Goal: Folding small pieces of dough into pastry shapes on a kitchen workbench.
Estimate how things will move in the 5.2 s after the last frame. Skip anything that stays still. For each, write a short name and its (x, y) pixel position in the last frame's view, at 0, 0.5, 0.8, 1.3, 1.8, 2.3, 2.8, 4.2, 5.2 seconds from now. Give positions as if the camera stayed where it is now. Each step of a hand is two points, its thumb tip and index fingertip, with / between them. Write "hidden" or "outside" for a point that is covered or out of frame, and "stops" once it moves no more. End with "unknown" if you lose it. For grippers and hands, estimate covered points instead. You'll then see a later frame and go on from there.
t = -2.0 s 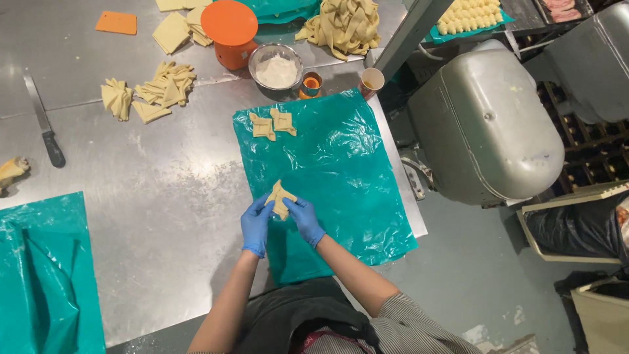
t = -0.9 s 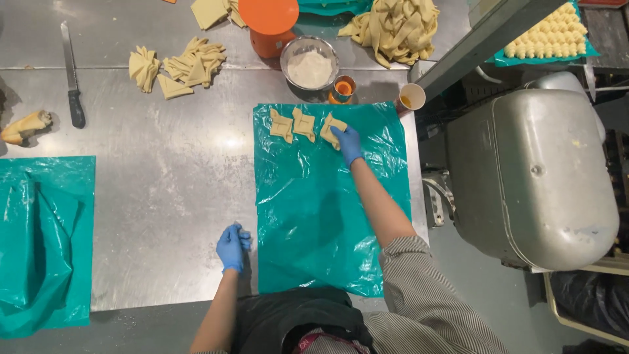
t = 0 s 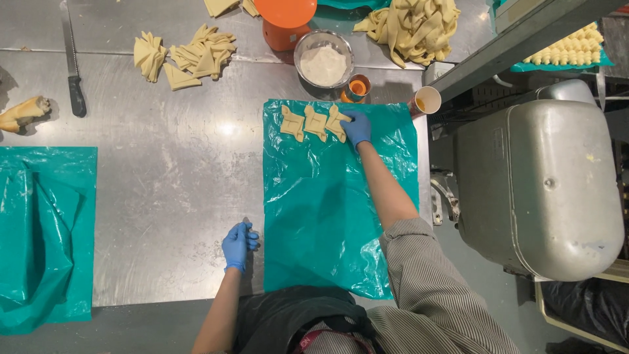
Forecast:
folded dough pastry: (337, 123) (325, 128) stops
folded dough pastry: (180, 78) (180, 78) (180, 78) (180, 78) (182, 84) (199, 194) (199, 218) (203, 237) (188, 247)
left hand: (243, 224)/(252, 225) (243, 222)/(251, 226) (189, 207)/(190, 210) (175, 228)/(151, 217) (185, 233)/(161, 219) (177, 221)/(170, 211) (210, 215)/(216, 210) (206, 223)/(203, 216) (196, 244)/(199, 237)
right hand: (340, 122)/(344, 112) (299, 163)/(297, 155) (260, 188)/(255, 179) (208, 115)/(210, 103) (192, 103)/(208, 87) (211, 186)/(217, 173) (213, 222)/(222, 211) (219, 229)/(228, 217) (219, 238)/(211, 234)

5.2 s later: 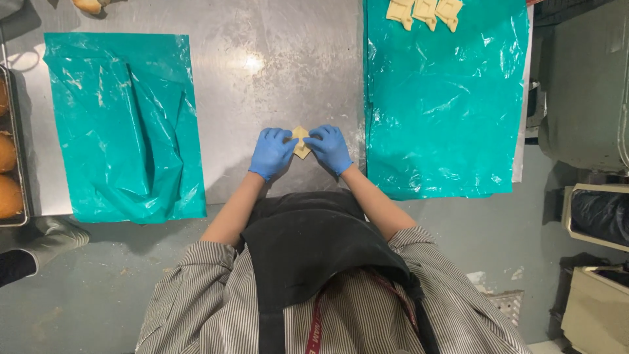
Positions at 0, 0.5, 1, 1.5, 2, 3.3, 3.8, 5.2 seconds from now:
left hand: (292, 148)/(296, 141) (297, 155)/(297, 146) (300, 156)/(297, 149) (294, 154)/(291, 145) (298, 157)/(296, 143) (298, 156)/(301, 146) (295, 137)/(291, 134) (295, 123)/(296, 117)
right hand: (310, 145)/(305, 140) (309, 152)/(301, 144) (302, 157)/(303, 151) (301, 151)/(302, 145) (300, 152)/(300, 146) (299, 128)/(303, 123) (301, 128)/(305, 123) (303, 157)/(303, 148)

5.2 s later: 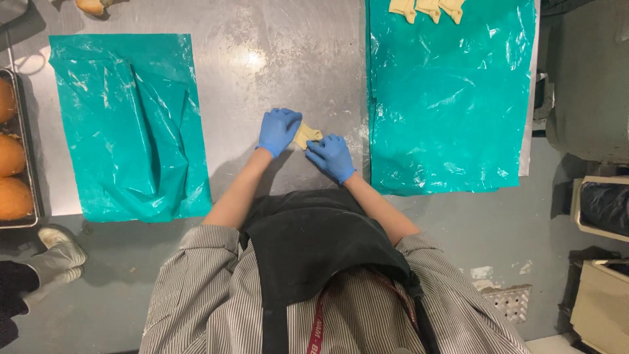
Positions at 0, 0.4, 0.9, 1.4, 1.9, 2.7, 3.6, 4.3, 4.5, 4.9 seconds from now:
folded dough pastry: (306, 136) (306, 133) (348, 128) (436, 74) (483, 10) outside stops
folded dough pastry: hidden hidden outside outside outside outside outside (331, 91) (329, 114) (325, 116)
left hand: (298, 120)/(300, 115) (300, 125)/(299, 121) (340, 126)/(338, 122) (366, 103)/(359, 94) (334, 128)/(330, 124) (310, 101)/(291, 95) (313, 113)/(286, 105) (308, 107)/(287, 97) (315, 119)/(310, 108) (319, 123)/(318, 117)
right hand: (307, 154)/(306, 145) (319, 139)/(327, 128) (357, 130)/(349, 120) (444, 70)/(438, 67) (481, 6)/(479, 0) outside outside (332, 83)/(339, 77) (330, 109)/(336, 103) (328, 117)/(322, 117)

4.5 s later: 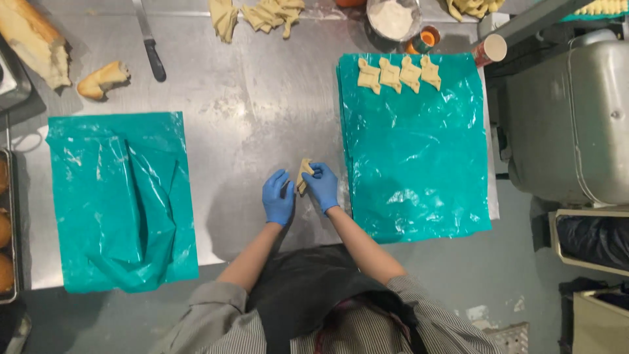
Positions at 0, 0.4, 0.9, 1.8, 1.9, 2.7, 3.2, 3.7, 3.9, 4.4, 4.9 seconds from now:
folded dough pastry: (305, 174) (300, 177) (302, 179) (296, 182) (297, 183) (299, 196) (299, 192) (299, 191) (300, 190) (301, 190) (294, 189)
left hand: (290, 184)/(285, 175) (294, 187)/(293, 181) (299, 188)/(295, 182) (286, 184)/(281, 176) (282, 183)/(277, 177) (295, 191)/(294, 188) (292, 204)/(293, 200) (291, 206)/(295, 201) (294, 210)/(297, 204) (291, 212)/(296, 202) (298, 212)/(295, 205)
right hand: (304, 173)/(310, 167) (302, 181)/(297, 180) (304, 184)/(301, 185) (307, 185)/(308, 180) (311, 186)/(310, 180) (307, 188)/(307, 178) (307, 207)/(301, 200) (307, 209)/(301, 203) (308, 208)/(301, 201) (303, 210)/(304, 205) (298, 205)/(299, 193)

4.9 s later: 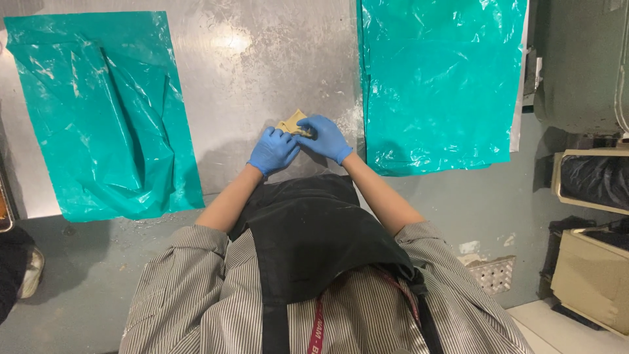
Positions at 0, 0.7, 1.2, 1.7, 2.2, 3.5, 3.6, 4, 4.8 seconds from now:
folded dough pastry: (294, 124) (299, 126) (300, 123) (300, 121) (304, 125) (323, 119) (344, 115) (445, 74) (481, 1)
left hand: (298, 148)/(295, 140) (298, 148)/(298, 136) (300, 151)/(297, 134) (302, 138)/(301, 129) (302, 138)/(298, 120) (317, 119)/(317, 109) (334, 117)/(337, 107) (347, 108)/(346, 100) (326, 111)/(325, 108)
right hand: (298, 139)/(300, 125) (300, 116)/(299, 109) (304, 110)/(307, 106) (311, 127)/(315, 127) (308, 129)/(316, 123) (333, 128)/(339, 116) (348, 122)/(342, 111) (452, 71)/(449, 63) outside

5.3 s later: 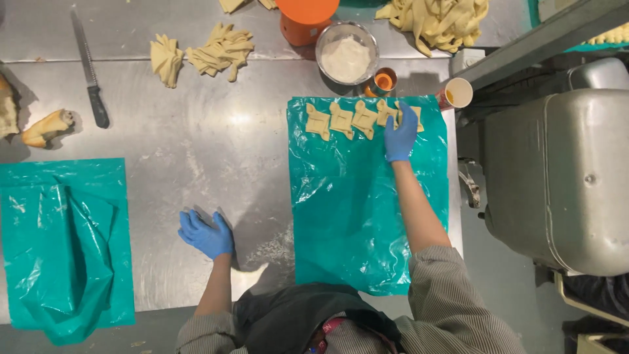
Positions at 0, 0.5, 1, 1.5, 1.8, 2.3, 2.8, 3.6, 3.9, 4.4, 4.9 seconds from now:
stack of dough triangles: (166, 60) (166, 60) (169, 55) (163, 68) (148, 162) (151, 195) stops
stack of dough triangles: hidden hidden hidden hidden (210, 22) (210, 22) (218, 23) (218, 14) (199, 104) (184, 190) (184, 190)
stack of dough triangles: hidden hidden hidden hidden hidden hidden hidden hidden (174, 29) (174, 29) (196, 35)
left hand: (215, 213)/(189, 211) (224, 216)/(198, 212) (233, 213)/(204, 207) (236, 211)/(206, 204) (238, 209)/(209, 203) (239, 209)/(210, 204) (241, 210)/(214, 206) (242, 213)/(215, 206) (242, 211)/(217, 205) (242, 211)/(215, 206) (249, 212)/(224, 208)
right hand: (391, 116)/(403, 103) (237, 97)/(235, 78) (150, 51)/(179, 43) (148, 70)/(155, 41) (130, 159)/(141, 144) (245, 14)/(265, 24) (217, 12)/(244, 22) (218, 19)/outside (196, 115)/(197, 85) (211, 35)/(217, 19) (220, 27)/(237, 26)

